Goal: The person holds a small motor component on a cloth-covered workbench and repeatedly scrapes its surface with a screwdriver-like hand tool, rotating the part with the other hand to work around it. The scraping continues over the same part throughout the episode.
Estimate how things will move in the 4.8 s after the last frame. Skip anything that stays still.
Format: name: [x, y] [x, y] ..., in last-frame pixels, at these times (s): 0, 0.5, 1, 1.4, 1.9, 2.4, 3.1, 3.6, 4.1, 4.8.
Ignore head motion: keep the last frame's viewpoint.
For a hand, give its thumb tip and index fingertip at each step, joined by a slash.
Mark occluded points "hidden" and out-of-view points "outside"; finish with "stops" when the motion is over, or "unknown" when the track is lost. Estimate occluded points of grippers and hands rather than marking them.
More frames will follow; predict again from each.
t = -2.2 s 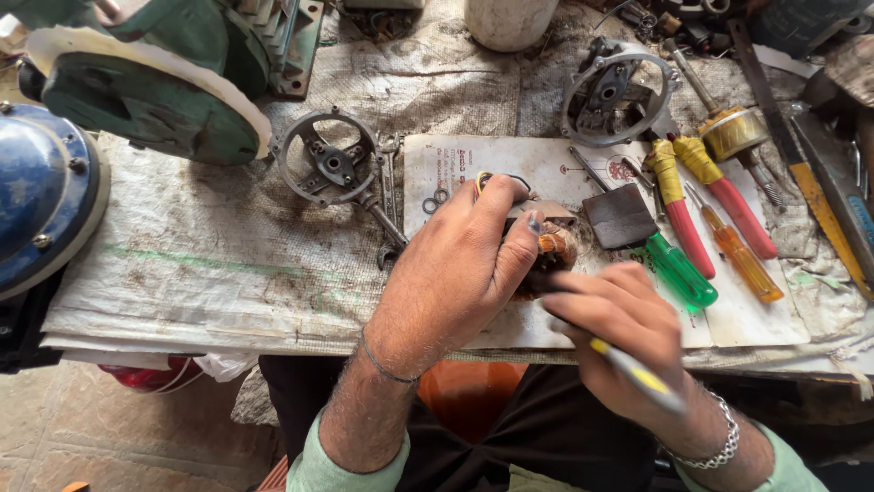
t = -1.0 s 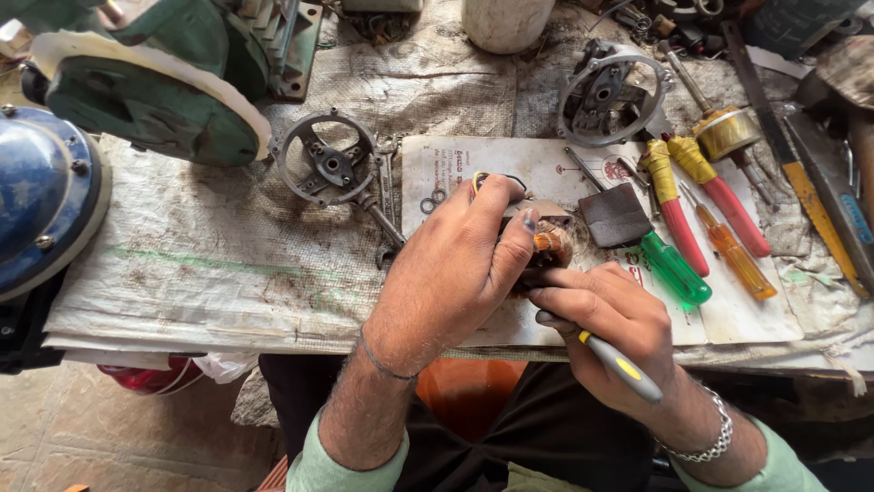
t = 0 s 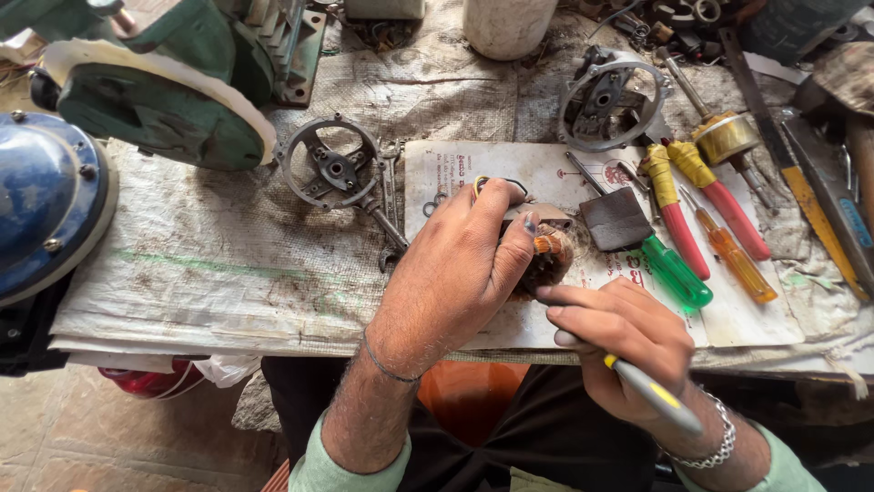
hand file with grey and yellow handle: [610, 361] [598, 349] [587, 343] [598, 351] [595, 348] [589, 342] [606, 350] [602, 350] [596, 347] [613, 357]

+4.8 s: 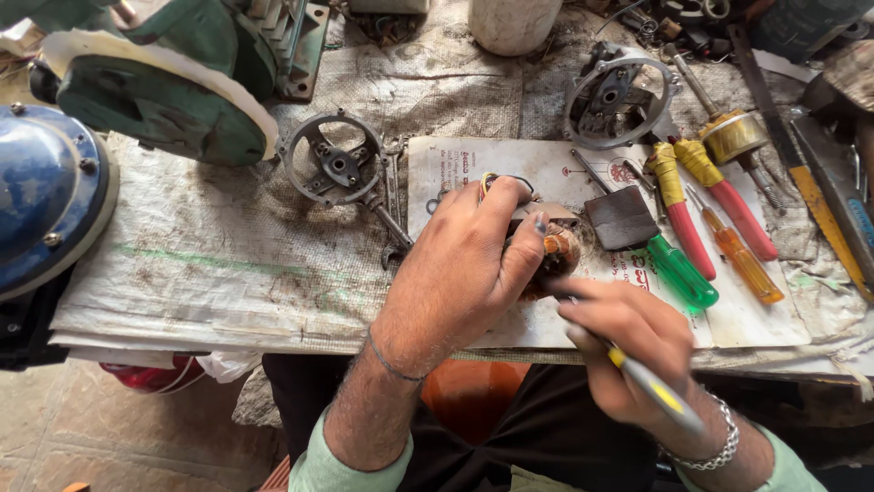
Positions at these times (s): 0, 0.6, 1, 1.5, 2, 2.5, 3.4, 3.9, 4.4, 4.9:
hand file with grey and yellow handle: [616, 357] [607, 365] [595, 360] [590, 351] [593, 352] [592, 348] [674, 346] [631, 344] [640, 359] [611, 338]
left hand: [532, 229]/[518, 200] [529, 225]/[520, 217] [522, 218]/[514, 215] [520, 218]/[510, 218] [521, 220]/[511, 222] [520, 220]/[510, 222] [515, 219]/[514, 218] [519, 220]/[509, 220] [519, 215]/[515, 217] [523, 211]/[510, 217]
right hand: [570, 319]/[567, 306] [565, 330]/[558, 313] [560, 332]/[553, 314] [554, 331]/[550, 311] [558, 331]/[550, 309] [560, 333]/[552, 308] [611, 310]/[603, 299] [575, 316]/[578, 303] [577, 324]/[580, 311] [564, 318]/[564, 298]

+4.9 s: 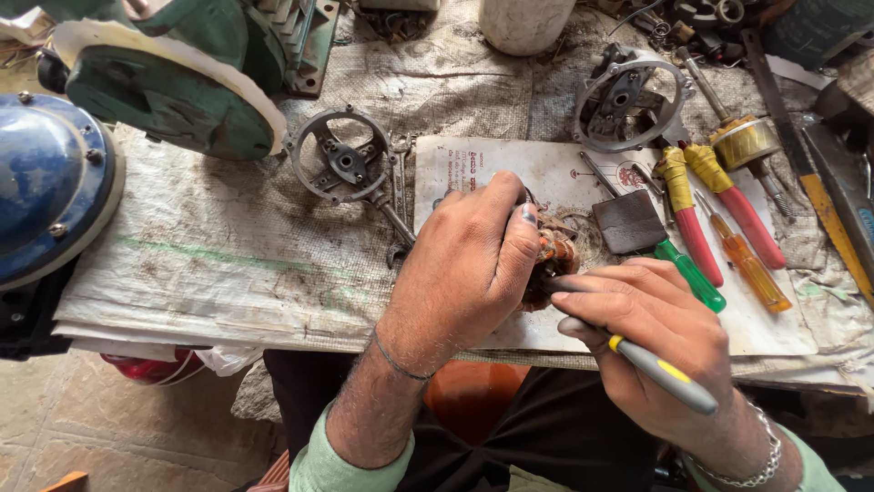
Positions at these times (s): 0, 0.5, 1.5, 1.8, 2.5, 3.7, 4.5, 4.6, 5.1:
hand file with grey and yellow handle: [616, 343] [621, 336] [620, 359] [612, 359] [620, 361] [631, 376] [584, 372] [606, 395] [652, 410]
left hand: [530, 212]/[517, 218] [532, 212]/[521, 218] [531, 213]/[517, 218] [528, 216]/[515, 218] [526, 217]/[513, 221] [528, 222]/[517, 218] [534, 226]/[541, 214] [530, 223]/[541, 212] [536, 222]/[538, 198]
right hand: [568, 321]/[569, 301] [564, 299]/[574, 292] [566, 316]/[574, 308] [562, 317]/[568, 310] [569, 314]/[578, 312] [565, 315]/[574, 311] [553, 328]/[556, 312] [553, 335]/[564, 324] [584, 342]/[600, 331]

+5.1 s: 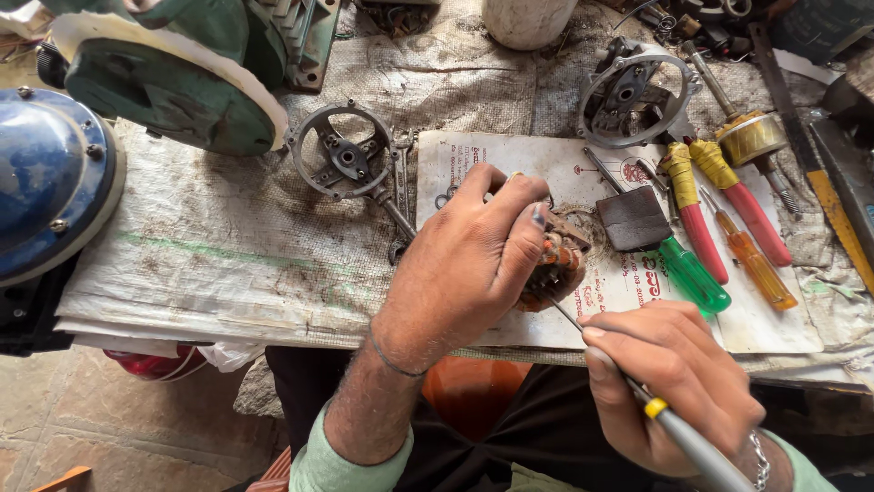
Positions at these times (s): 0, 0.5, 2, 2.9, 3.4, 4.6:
small copper-wound motor stator: [554, 254] [573, 251] [555, 251] stops
hand file with grey and yellow handle: [654, 407] [631, 354] [618, 379] [605, 373] [607, 376] [590, 351]
left hand: [538, 219]/[541, 194] [568, 242]/[563, 183] [544, 258]/[544, 177] stops
right hand: [587, 339]/[602, 328] [580, 307]/[590, 297] [572, 326]/[579, 312] [559, 334]/[573, 312] [564, 340]/[574, 311] [577, 332]/[564, 300]

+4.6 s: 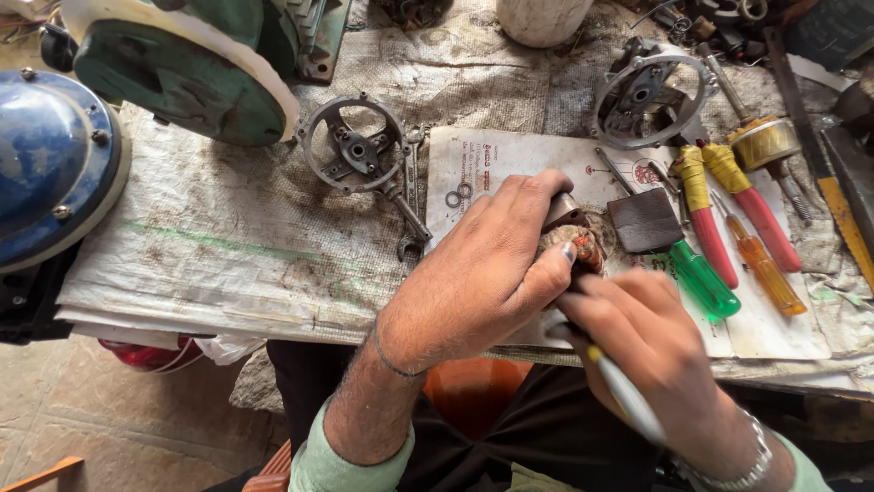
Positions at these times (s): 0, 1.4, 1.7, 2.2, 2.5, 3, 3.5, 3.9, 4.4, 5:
small copper-wound motor stator: [569, 246] [567, 244] [566, 244] [565, 245] [564, 245] [567, 245] [562, 245] [558, 242] [546, 242] [547, 244]
hand file with grey and yellow handle: [595, 353] [602, 349] [605, 362] [607, 361] [585, 351] [599, 366] [586, 372] [585, 348] [574, 353] [583, 358]
left hand: [560, 256]/[556, 176] [557, 250]/[555, 175] [555, 255]/[554, 177] [550, 252]/[551, 178] [551, 253]/[552, 181] [553, 254]/[549, 178] [550, 256]/[552, 179] [548, 249]/[544, 177] [537, 244]/[537, 179] [537, 249]/[536, 185]
right hand: [582, 333]/[571, 300] [574, 324]/[571, 296] [570, 333]/[573, 303] [553, 332]/[572, 302] [570, 333]/[559, 300] [554, 334]/[567, 307] [550, 339]/[560, 309] [544, 320]/[558, 298] [538, 326]/[548, 301] [538, 324]/[550, 306]

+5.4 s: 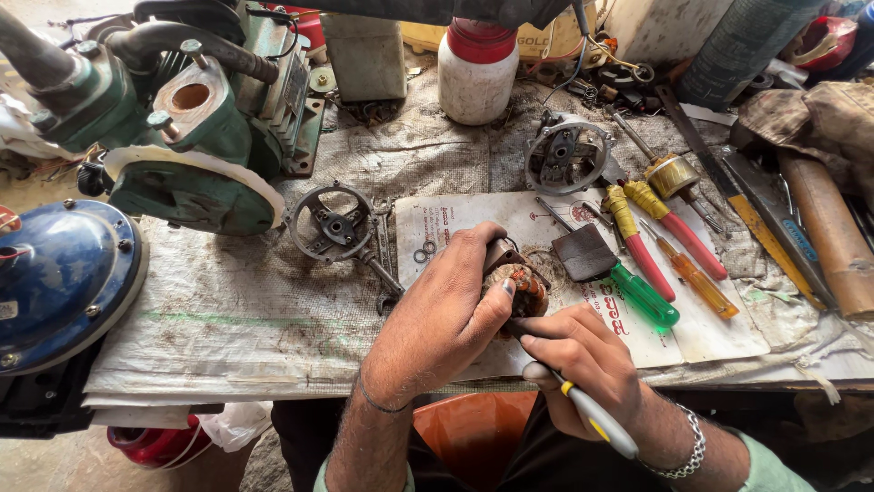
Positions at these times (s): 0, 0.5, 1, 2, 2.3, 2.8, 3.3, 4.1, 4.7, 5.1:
hand file with grey and yellow handle: [567, 387] [565, 385] [557, 380] [588, 403] [580, 392] [566, 375] [562, 375] [594, 387] [570, 379] [609, 380]
right hand: [523, 360]/[528, 337] [526, 358]/[528, 336] [527, 361]/[528, 334] [536, 368]/[542, 347] [540, 365]/[540, 339] [534, 354]/[534, 329] [535, 356]/[532, 329] [539, 352]/[545, 334] [540, 360]/[541, 335] [560, 347]/[561, 331]

